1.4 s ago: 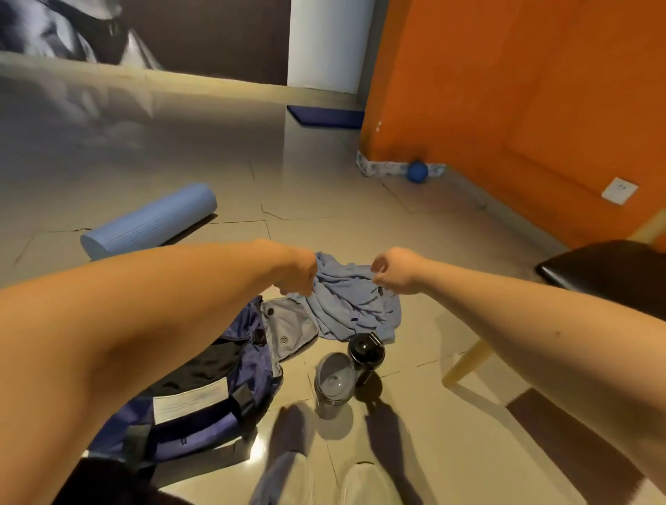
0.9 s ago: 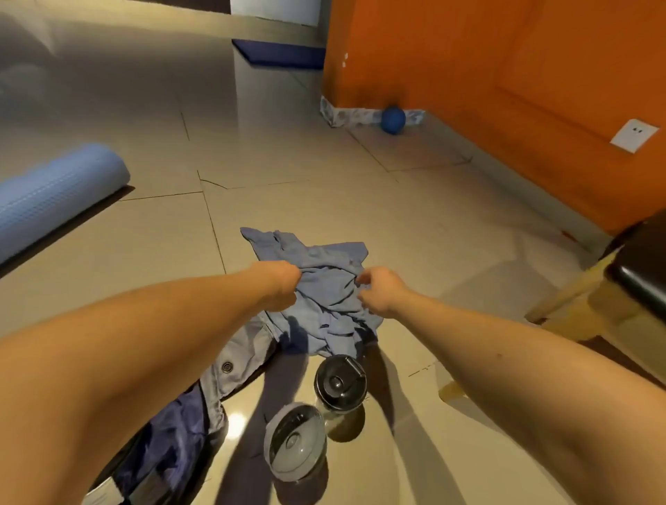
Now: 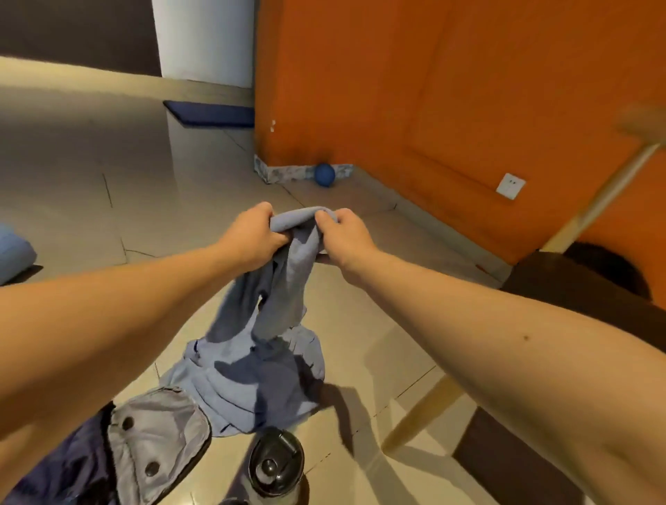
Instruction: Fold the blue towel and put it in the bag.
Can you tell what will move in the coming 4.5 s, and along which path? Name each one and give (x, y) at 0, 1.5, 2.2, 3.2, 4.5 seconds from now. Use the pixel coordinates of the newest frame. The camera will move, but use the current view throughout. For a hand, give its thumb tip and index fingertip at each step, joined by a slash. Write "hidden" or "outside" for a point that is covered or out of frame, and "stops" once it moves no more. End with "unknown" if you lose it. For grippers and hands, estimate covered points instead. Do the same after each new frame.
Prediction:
blue towel: (283, 276) outside outside outside (632, 410)
left hand: (282, 234)/(270, 229) outside outside outside (590, 267)/(570, 259)
right hand: (318, 215)/(317, 225) outside outside outside outside

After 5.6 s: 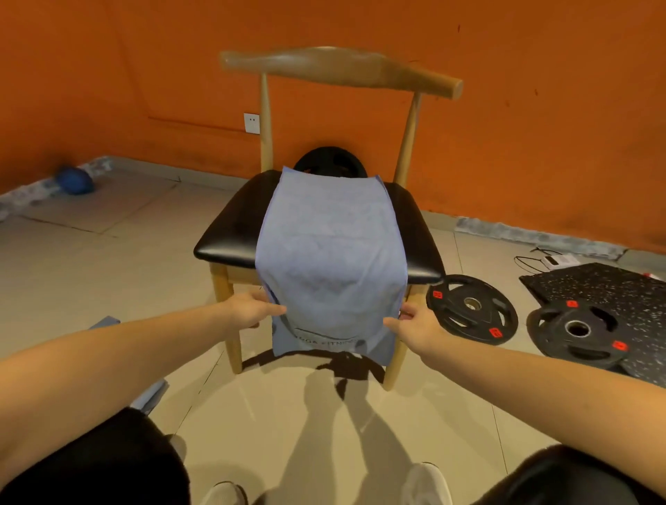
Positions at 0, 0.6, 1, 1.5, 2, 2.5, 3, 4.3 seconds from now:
blue towel: (331, 255) (331, 276) (328, 262) (327, 239) (335, 225) (335, 210) (332, 229) (326, 113)
left hand: (287, 307)/(279, 307) (268, 356)/(269, 362) (263, 303)/(250, 300) (256, 250)/(257, 233) (259, 150)/(254, 162) (280, 129)/(276, 141) (295, 172)/(289, 174) outside
right hand: (385, 321)/(390, 314) (389, 357)/(387, 364) (388, 299)/(390, 311) (411, 249)/(406, 259) (404, 191)/(403, 198) (379, 143)/(381, 153) (372, 178)/(380, 170) outside/(450, 4)

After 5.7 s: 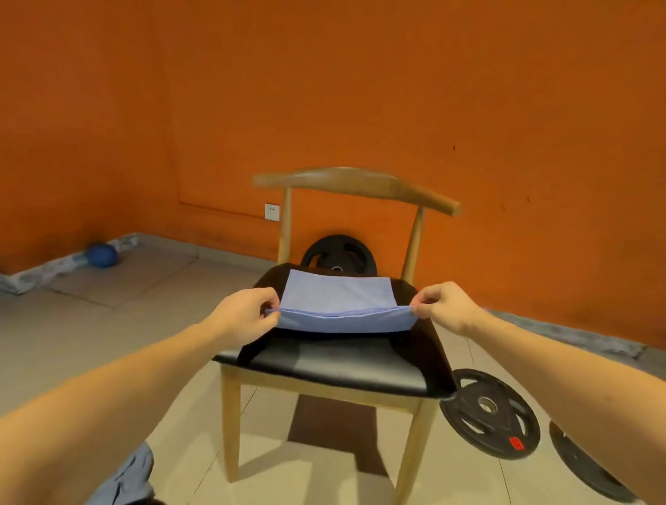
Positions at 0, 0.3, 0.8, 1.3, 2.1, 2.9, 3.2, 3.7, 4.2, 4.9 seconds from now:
blue towel: (339, 302) (339, 324) (338, 340) (337, 344) (340, 334) (341, 328) (340, 322) (341, 318) stops
left hand: (278, 313)/(278, 314) (271, 365)/(264, 365) (316, 286)/(311, 283) (317, 295)/(302, 280) (271, 375)/(282, 369) (279, 291)/(277, 297) (289, 286)/(284, 288) (298, 276)/(285, 274) (323, 319)/(309, 299) (402, 362)/(390, 330)
right hand: (415, 309)/(413, 316) (415, 360)/(421, 370) (356, 286)/(358, 280) (358, 290)/(370, 283) (403, 390)/(392, 369) (402, 297)/(399, 303) (390, 294)/(390, 299) (388, 290)/(396, 297) (358, 316)/(369, 302) (395, 301)/(390, 306)

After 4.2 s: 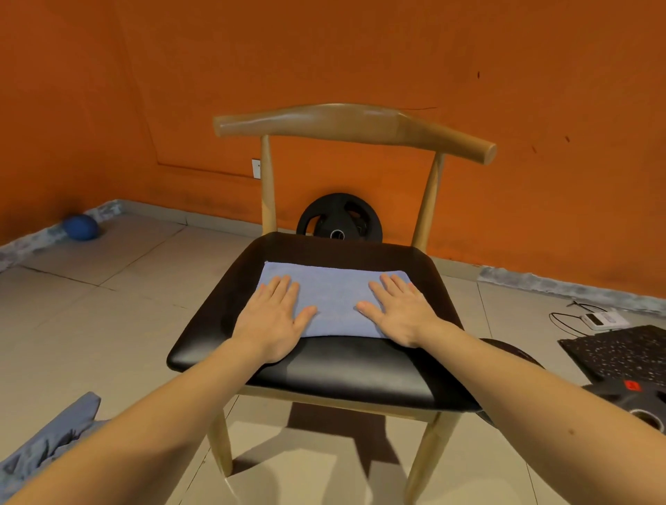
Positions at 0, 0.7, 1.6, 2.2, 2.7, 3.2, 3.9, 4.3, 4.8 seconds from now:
blue towel: (335, 300) (334, 300) (345, 348) (337, 323) (322, 304) (329, 306) (321, 309) (315, 324) (250, 382)
left hand: (313, 307)/(296, 279) (417, 364)/(401, 319) (360, 406)/(357, 401) (309, 302)/(305, 302) (285, 279)/(281, 282) (319, 294)/(305, 282) (304, 290)/(294, 294) (300, 327)/(267, 315) (249, 392)/(219, 383)
right hand: (359, 301)/(373, 279) (406, 277)/(400, 283) (452, 384)/(432, 355) (370, 291)/(367, 297) (339, 264)/(342, 265) (337, 269)/(344, 269) (347, 281)/(346, 267) (348, 309)/(362, 319) (281, 379)/(283, 377)

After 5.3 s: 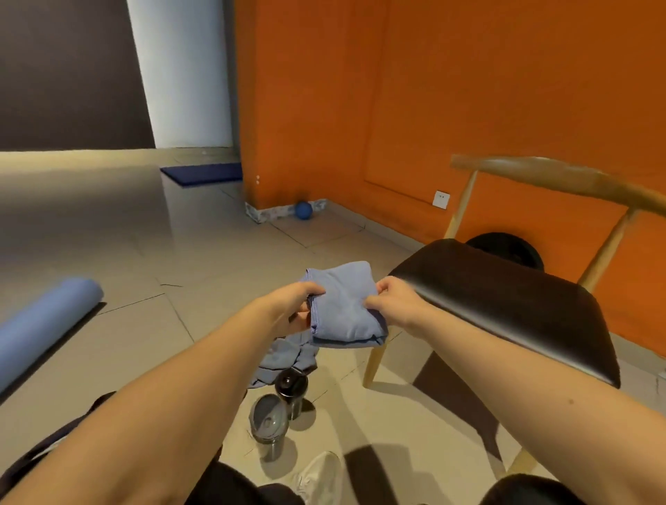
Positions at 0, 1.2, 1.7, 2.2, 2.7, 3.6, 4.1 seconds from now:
blue towel: (344, 304) (121, 401) (72, 456) (44, 496) outside (55, 499) outside
navy duffel bag: (52, 448) (52, 448) (69, 477) (35, 489) (47, 487) (37, 485) (61, 471)
left hand: (322, 297)/(319, 304) (112, 394)/(86, 390) outside outside outside (15, 468)/(5, 465) (49, 448)/(40, 451)
right hand: (366, 305)/(375, 303) (104, 429)/(125, 401) (72, 477)/(89, 454) outside/(60, 501) outside/(60, 476) outside (68, 480)/(66, 488)

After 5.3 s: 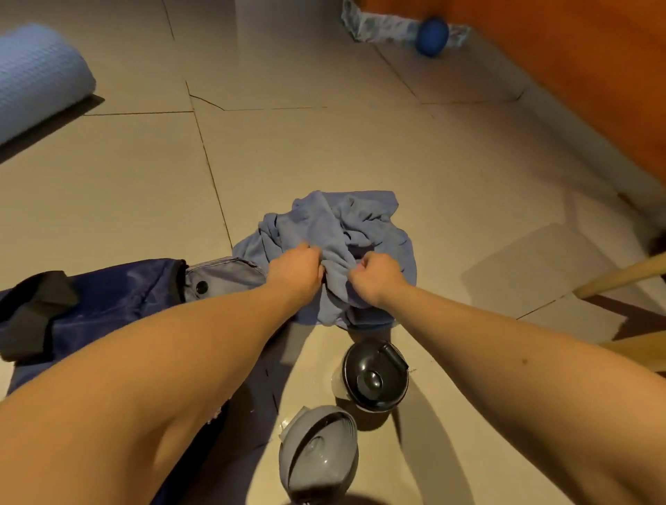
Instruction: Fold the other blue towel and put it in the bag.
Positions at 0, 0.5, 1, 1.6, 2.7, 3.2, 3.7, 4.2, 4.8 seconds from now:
blue towel: (335, 255) (415, 186) hidden hidden hidden hidden hidden hidden outside
left hand: (321, 259)/(311, 267) outside unknown
right hand: (354, 273)/(363, 281) outside/(521, 10) unknown

